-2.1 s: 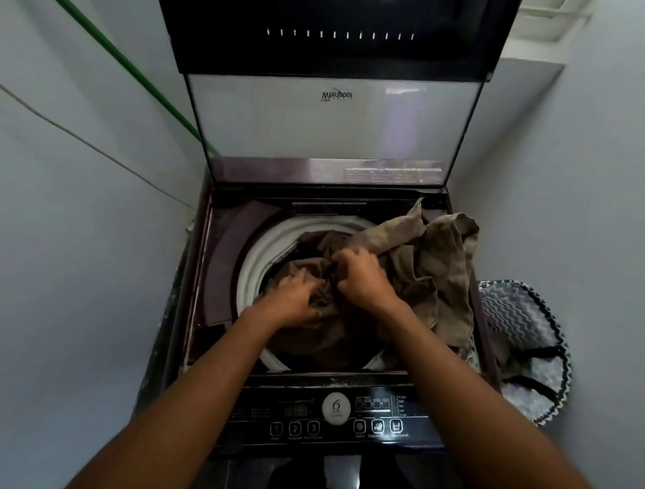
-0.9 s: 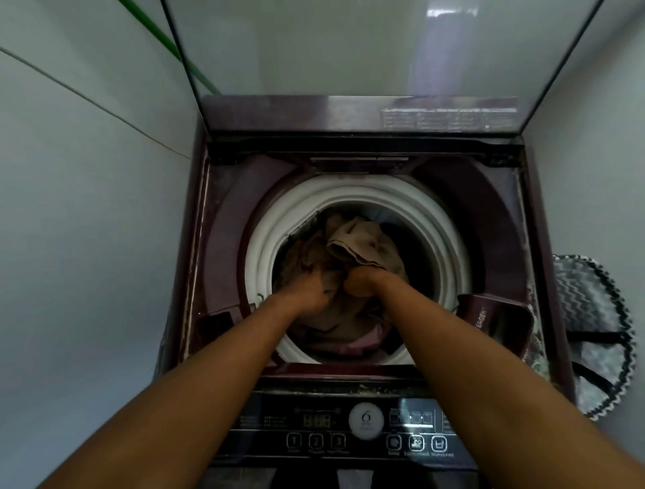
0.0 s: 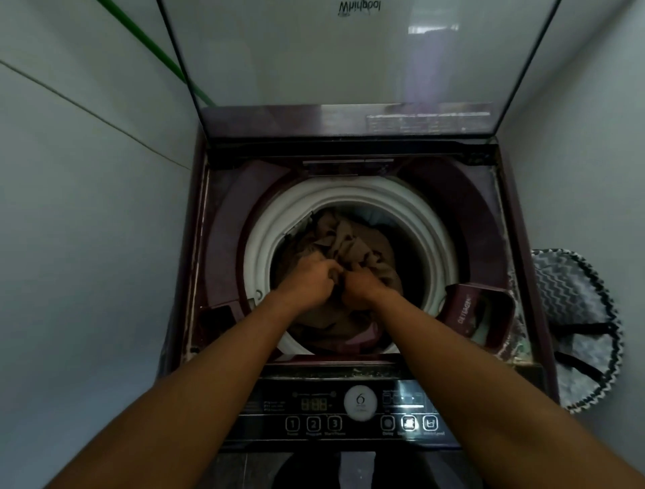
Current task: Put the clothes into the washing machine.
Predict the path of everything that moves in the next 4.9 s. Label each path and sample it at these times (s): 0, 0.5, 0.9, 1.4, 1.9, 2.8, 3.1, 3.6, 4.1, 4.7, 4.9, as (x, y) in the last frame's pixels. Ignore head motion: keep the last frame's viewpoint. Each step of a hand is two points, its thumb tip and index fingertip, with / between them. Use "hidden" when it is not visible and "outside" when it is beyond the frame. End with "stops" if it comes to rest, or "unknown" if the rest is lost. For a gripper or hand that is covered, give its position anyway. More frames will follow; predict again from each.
beige garment: hidden hidden hidden (578, 342) (554, 332) (532, 322) (535, 322) (531, 320) (539, 323) outside outside
pink striped floral garment: hidden hidden hidden hidden (547, 296) (547, 296) (547, 296) (547, 296) (558, 296) (639, 298) outside
left hand: (327, 280)/(338, 269) (333, 304)/(326, 279) (334, 268)/(336, 249) (386, 239)/(395, 222) (574, 250)/(591, 247) (537, 315)/(528, 309) (541, 318)/(532, 313) (546, 318)/(535, 305) (565, 336)/(542, 311) outside outside
right hand: (334, 293)/(338, 272) (326, 295)/(330, 276) (337, 272)/(340, 266) (420, 231)/(411, 230) (584, 256)/(569, 255) (528, 315)/(536, 329) (549, 335)/(541, 335) (543, 316)/(539, 312) (545, 325)/(541, 330) outside outside

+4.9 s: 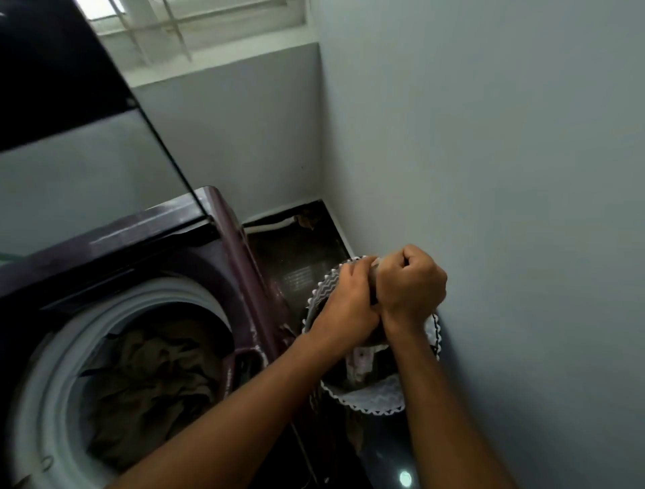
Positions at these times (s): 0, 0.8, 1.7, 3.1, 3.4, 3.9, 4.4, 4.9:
beige garment: (374, 292) outside (85, 407) outside (15, 463) outside outside outside
pink striped floral garment: (361, 361) (166, 369) (264, 343) (142, 394) (104, 372) (248, 330) stops
left hand: (382, 301)/(379, 262) (26, 318)/(47, 299) (209, 352)/(199, 302) (84, 394)/(64, 334) (103, 418)/(103, 356) (202, 360)/(194, 311) (201, 345)/(197, 321) (111, 387)/(106, 352)
right hand: (403, 262)/(401, 273) (34, 281)/(13, 285) (205, 309)/(192, 273) (75, 373)/(81, 344) (110, 391)/(126, 365) (182, 331)/(180, 299) (199, 323)/(206, 314) (104, 398)/(108, 342)

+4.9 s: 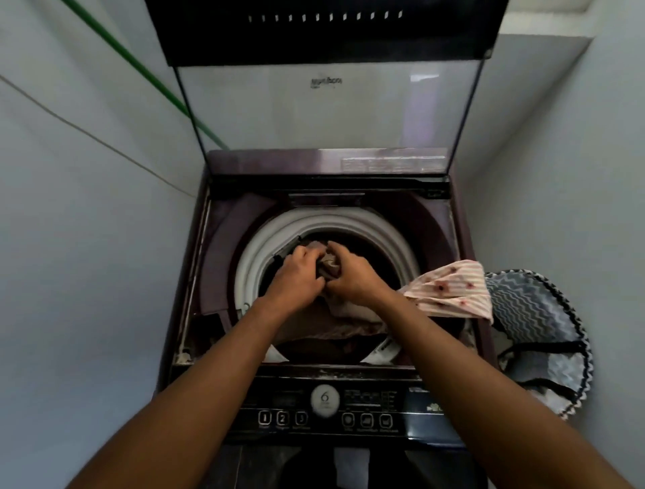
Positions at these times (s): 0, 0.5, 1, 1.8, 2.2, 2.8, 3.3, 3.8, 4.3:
beige garment: (328, 308) (327, 283) (301, 295) (301, 295) (301, 295) (301, 295) (301, 295) hidden hidden
pink striped floral garment: (443, 290) (443, 290) (443, 290) (464, 244) (328, 280) (312, 298) (329, 312) (347, 306) (347, 306)
left hand: (324, 279)/(324, 251) (314, 305)/(315, 285) (377, 277)/(383, 250) (430, 271)/(424, 222) (332, 281)/(327, 251) (308, 314)/(316, 308) (323, 275)/(332, 272) (423, 264)/(432, 257) (542, 292)/(551, 291)
right hand: (325, 285)/(331, 243) (324, 302)/(320, 275) (381, 275)/(398, 245) (428, 242)/(427, 239) (330, 268)/(328, 275) (313, 320)/(315, 308) (345, 280)/(341, 279) (447, 268)/(432, 266) (559, 317)/(545, 313)

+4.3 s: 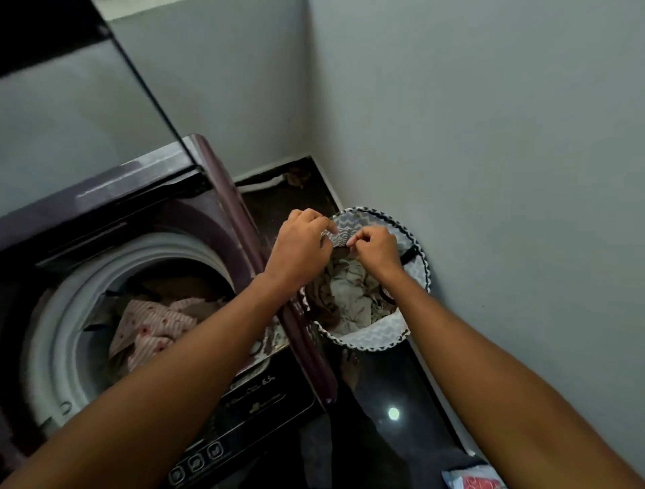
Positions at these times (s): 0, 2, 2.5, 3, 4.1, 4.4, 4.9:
khaki-brown garment: (322, 292) hidden (216, 243) (150, 281) (124, 322) stops
cream patterned sheet: (353, 294) (353, 294) (353, 294) (353, 294) (353, 294) (353, 294) (356, 281)

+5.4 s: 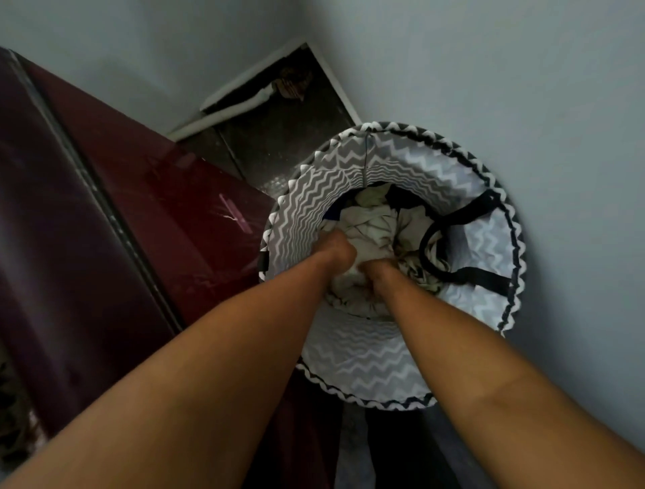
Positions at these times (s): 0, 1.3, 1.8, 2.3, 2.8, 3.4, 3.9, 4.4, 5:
cream patterned sheet: (371, 252) (222, 347) hidden hidden outside hidden hidden outside outside
left hand: (350, 247)/(338, 234) (276, 252)/(235, 238) unknown
right hand: (358, 260)/(367, 265) (305, 116)/(305, 198) unknown

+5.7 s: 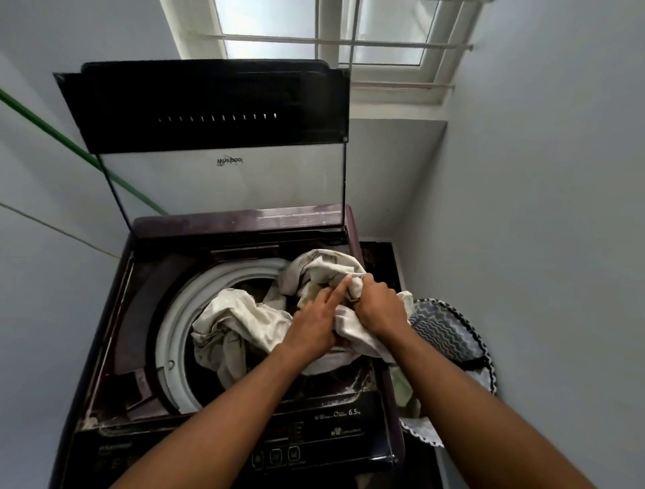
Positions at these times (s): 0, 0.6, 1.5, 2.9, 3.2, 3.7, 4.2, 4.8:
cream patterned sheet: (317, 313) (266, 320) (284, 335) (266, 330) (305, 311) (300, 315) (305, 319) (298, 322)
left hand: (345, 332)/(349, 274) (244, 287)/(243, 261) (295, 316)/(291, 294) (362, 316)/(370, 281) (260, 296)/(268, 252) (221, 338)/(228, 299) (249, 325)/(249, 286) (356, 341)/(370, 294)
right hand: (355, 292)/(364, 288) (239, 277)/(249, 282) (303, 312)/(307, 278) (363, 282)/(371, 288) (266, 256)/(272, 264) (216, 315)/(223, 312) (279, 292)/(279, 280) (347, 310)/(374, 295)

